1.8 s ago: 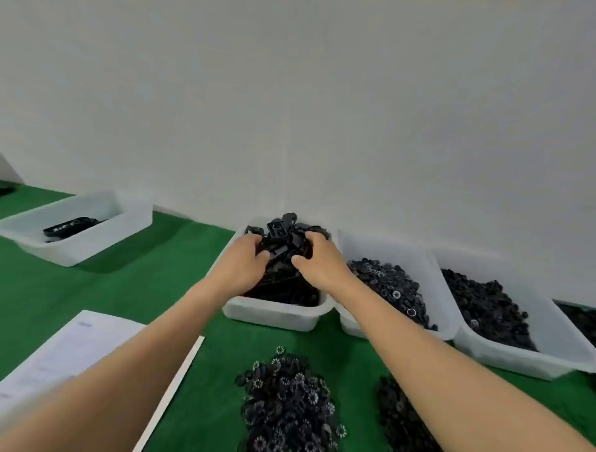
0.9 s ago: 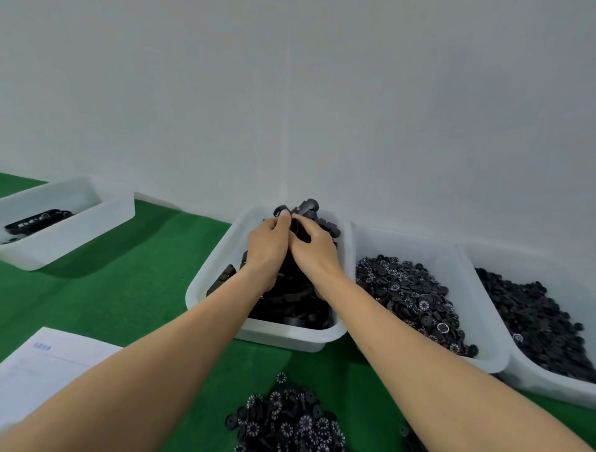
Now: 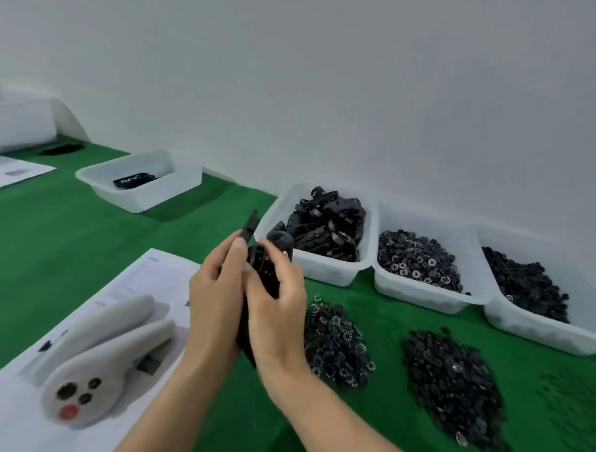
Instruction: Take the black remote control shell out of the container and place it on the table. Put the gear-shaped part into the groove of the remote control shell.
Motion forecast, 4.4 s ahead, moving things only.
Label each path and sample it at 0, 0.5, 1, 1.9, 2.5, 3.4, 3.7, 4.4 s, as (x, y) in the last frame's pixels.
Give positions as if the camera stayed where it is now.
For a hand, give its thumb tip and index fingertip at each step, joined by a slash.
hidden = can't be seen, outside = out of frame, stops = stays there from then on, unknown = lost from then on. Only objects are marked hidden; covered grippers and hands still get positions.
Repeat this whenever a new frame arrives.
bunch of black remote shells: (259, 275) (218, 331) (202, 347) stops
black remote shell: hidden hidden (307, 337) (345, 437) outside outside stops
left hand: (242, 243)/(256, 236) (197, 286)/(207, 280) (242, 308)/(247, 295) outside/(314, 450) outside/(333, 421) (303, 353)/(327, 322) (307, 355)/(336, 341) (311, 402)/(321, 383)
right hand: (237, 262)/(249, 236) (201, 315)/(224, 279) (308, 349)/(309, 321) (371, 442)/(358, 417) (347, 429)/(336, 415) (359, 356)/(344, 323) (363, 383)/(344, 373) (345, 416)/(347, 400)

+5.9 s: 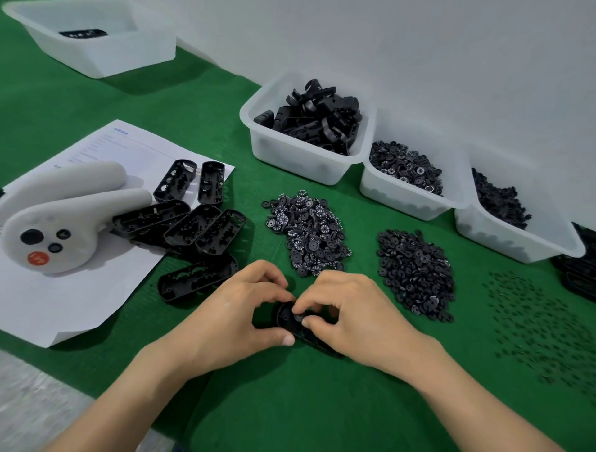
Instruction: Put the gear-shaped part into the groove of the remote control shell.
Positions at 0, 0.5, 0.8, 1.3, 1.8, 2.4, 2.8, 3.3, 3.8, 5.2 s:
black gear-shaped part: hidden hidden hidden hidden (328, 297) (326, 299) (311, 322) stops
black gear-shaped part: hidden hidden hidden hidden hidden hidden hidden hidden (300, 276) (327, 332)
right hand: (298, 319)/(288, 313) (301, 320)/(290, 316) (307, 276)/(296, 262) (311, 275)/(306, 277) (326, 303)/(326, 291) (322, 306)/(317, 299) (311, 327)/(302, 318) (312, 322)/(300, 312) (295, 277)/(291, 266) (329, 333)/(323, 326)

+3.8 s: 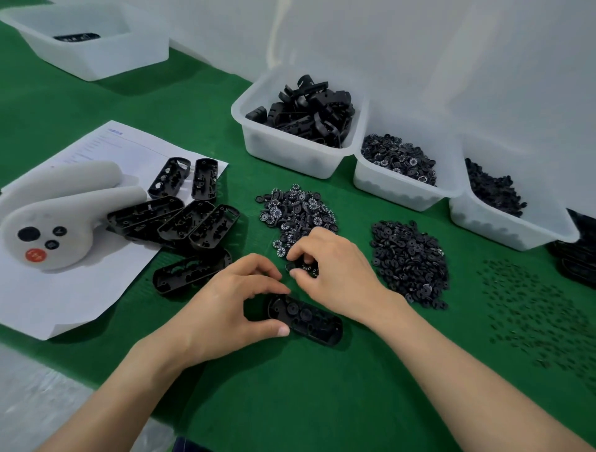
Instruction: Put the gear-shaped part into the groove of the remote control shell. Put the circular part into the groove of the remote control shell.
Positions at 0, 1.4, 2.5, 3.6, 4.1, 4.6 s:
black remote shell: (304, 319) (304, 319) (306, 320) (410, 360) (410, 358) (404, 356)
black gear-shaped part: (292, 267) (321, 322) (329, 324) (450, 363) stops
black circular part: hidden hidden hidden hidden (434, 317) (426, 348)
left hand: (292, 332)/(296, 293) (295, 333)/(296, 297) (297, 333)/(298, 297) (403, 384)/(388, 338) (407, 380)/(389, 337) (399, 380)/(384, 338)
right hand: (288, 268)/(284, 258) (322, 322)/(315, 315) (329, 320)/(320, 318) (421, 321)/(419, 300) (404, 316)/(406, 313) (395, 350)/(387, 341)

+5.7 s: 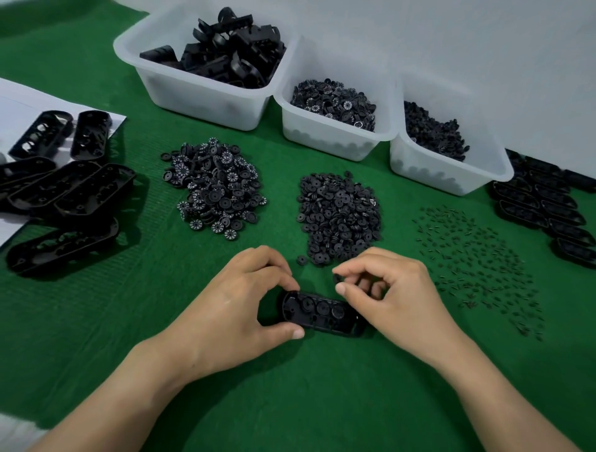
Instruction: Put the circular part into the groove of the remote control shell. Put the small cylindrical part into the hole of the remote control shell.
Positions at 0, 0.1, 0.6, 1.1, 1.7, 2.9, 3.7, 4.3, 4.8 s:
black remote shell: (321, 314) (322, 314) (323, 318) (323, 329) (323, 330) (328, 330) (443, 343) stops
black circular part: (338, 279) (346, 280) (341, 279) (325, 321) (441, 336) stops
black circular part: hidden hidden hidden (316, 298) (316, 298) (344, 328) (460, 341) stops
small cylindrical pin: hidden hidden hidden hidden hidden hidden (417, 290) (426, 329) (427, 333)
left hand: (308, 336)/(302, 297) (307, 336)/(302, 297) (305, 337)/(306, 293) (307, 355)/(301, 313) (306, 356)/(304, 312) (310, 352)/(309, 309) (440, 359)/(425, 311) (439, 363)/(416, 320) (436, 363)/(413, 321)
right hand: (338, 287)/(331, 278) (345, 287)/(336, 278) (339, 286)/(333, 275) (333, 324)/(321, 311) (323, 296)/(305, 280) (361, 327)/(339, 323) (420, 291)/(412, 285) (426, 331)/(428, 329) (434, 333)/(426, 332)

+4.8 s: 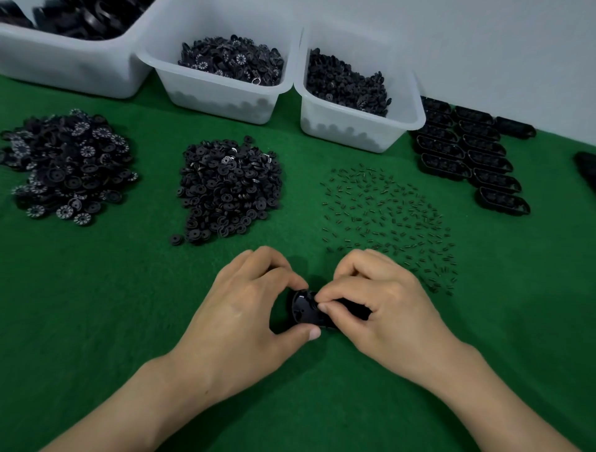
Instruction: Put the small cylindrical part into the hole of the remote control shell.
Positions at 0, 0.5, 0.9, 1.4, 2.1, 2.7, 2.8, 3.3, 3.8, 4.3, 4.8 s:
black remote shell: (333, 311) (331, 310) (331, 312) (330, 312) (330, 311) (331, 312) (332, 311) (334, 311) (336, 312) (384, 293) (540, 196)
small cylindrical pin: hidden hidden (326, 247) (331, 294) (336, 289) hidden hidden hidden hidden hidden hidden
small cylindrical pin: hidden hidden hidden hidden hidden (351, 254) (358, 283) (348, 304) hidden hidden hidden
left hand: (322, 334)/(306, 292) (323, 332)/(306, 293) (321, 332)/(305, 292) (321, 332)/(305, 292) (322, 332)/(306, 291) (321, 331)/(306, 290) (320, 330)/(305, 292) (321, 332)/(305, 293) (329, 332)/(308, 291) (363, 308)/(352, 254) (501, 179)/(497, 178)
right hand: (323, 302)/(317, 302) (318, 301)/(320, 302) (326, 248)/(322, 247) (331, 298)/(330, 298) (338, 292)/(334, 293) (352, 256)/(351, 261) (357, 287)/(359, 289) (349, 306)/(347, 306) (370, 303)/(362, 301) (386, 313)/(390, 309) (540, 216)/(546, 215)

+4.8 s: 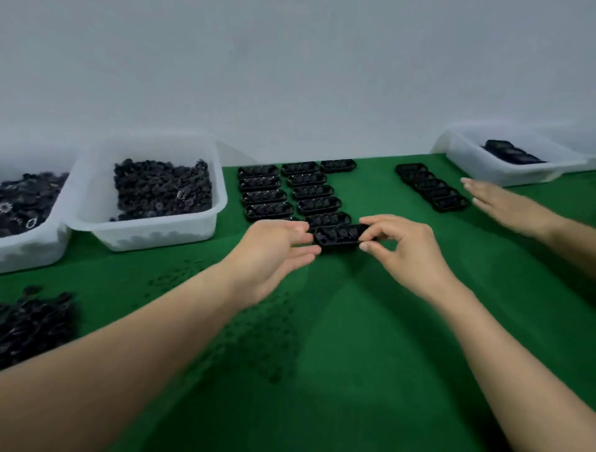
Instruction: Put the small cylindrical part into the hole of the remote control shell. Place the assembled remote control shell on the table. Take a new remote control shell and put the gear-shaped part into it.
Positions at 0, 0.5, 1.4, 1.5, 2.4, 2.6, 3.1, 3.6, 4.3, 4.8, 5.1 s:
black remote shell: (340, 236) (348, 175) (323, 178) (323, 178) hidden hidden hidden hidden hidden hidden hidden
left hand: (302, 234)/(308, 229) (312, 125)/(326, 169) (144, 258)/(170, 259) (29, 362)/(65, 357) unknown
right hand: (359, 247)/(360, 246) (361, 180)/(362, 180) (192, 309)/(198, 310) (121, 377)/(125, 375) outside outside outside outside outside outside outside

